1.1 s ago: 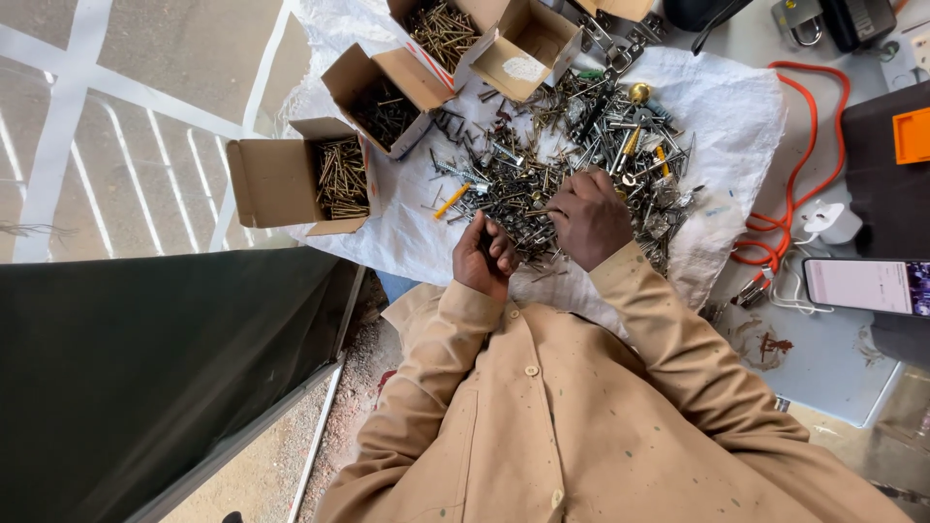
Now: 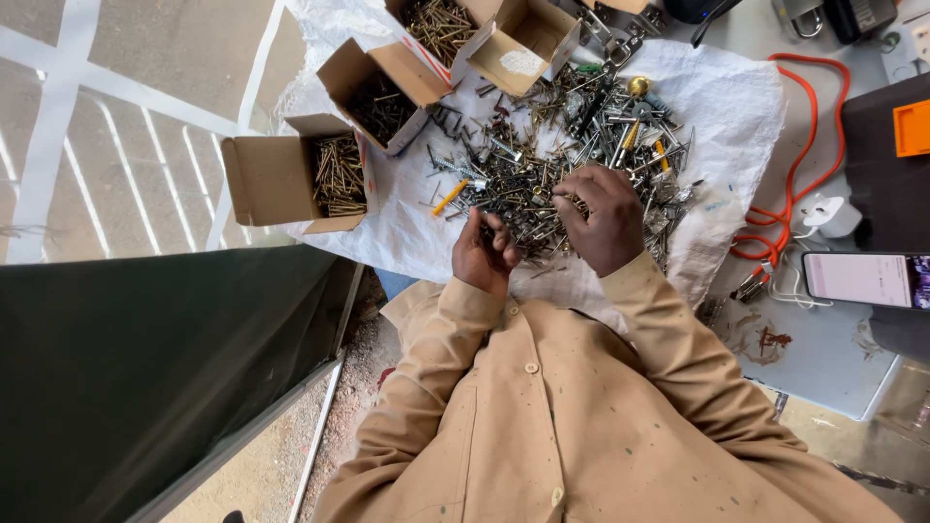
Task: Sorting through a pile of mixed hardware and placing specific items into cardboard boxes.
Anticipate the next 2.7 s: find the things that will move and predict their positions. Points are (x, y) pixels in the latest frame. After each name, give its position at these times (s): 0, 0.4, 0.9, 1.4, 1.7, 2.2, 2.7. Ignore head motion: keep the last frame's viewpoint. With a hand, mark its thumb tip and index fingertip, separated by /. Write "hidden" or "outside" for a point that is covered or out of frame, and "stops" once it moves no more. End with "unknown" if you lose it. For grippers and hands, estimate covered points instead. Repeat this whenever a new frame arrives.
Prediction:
bunch of dark screws: (488, 241) (486, 243) (488, 246) (518, 253) (518, 256) (504, 245) (482, 245)
small dark screw: hidden hidden (553, 216) (536, 224) (526, 230) hidden hidden
thin brass screw: hidden hidden hidden hidden hidden (561, 218) (531, 192)
left hand: (470, 208)/(500, 222) (472, 208)/(497, 226) (475, 210)/(498, 227) (538, 225)/(535, 227) (529, 218)/(533, 228) (484, 205)/(524, 220) (475, 211)/(487, 238)
right hand: (557, 194)/(557, 189) (555, 214)/(555, 204) (555, 219)/(557, 210) (545, 225)/(542, 224) (527, 227)/(526, 214) (545, 212)/(548, 209) (518, 185)/(522, 185)

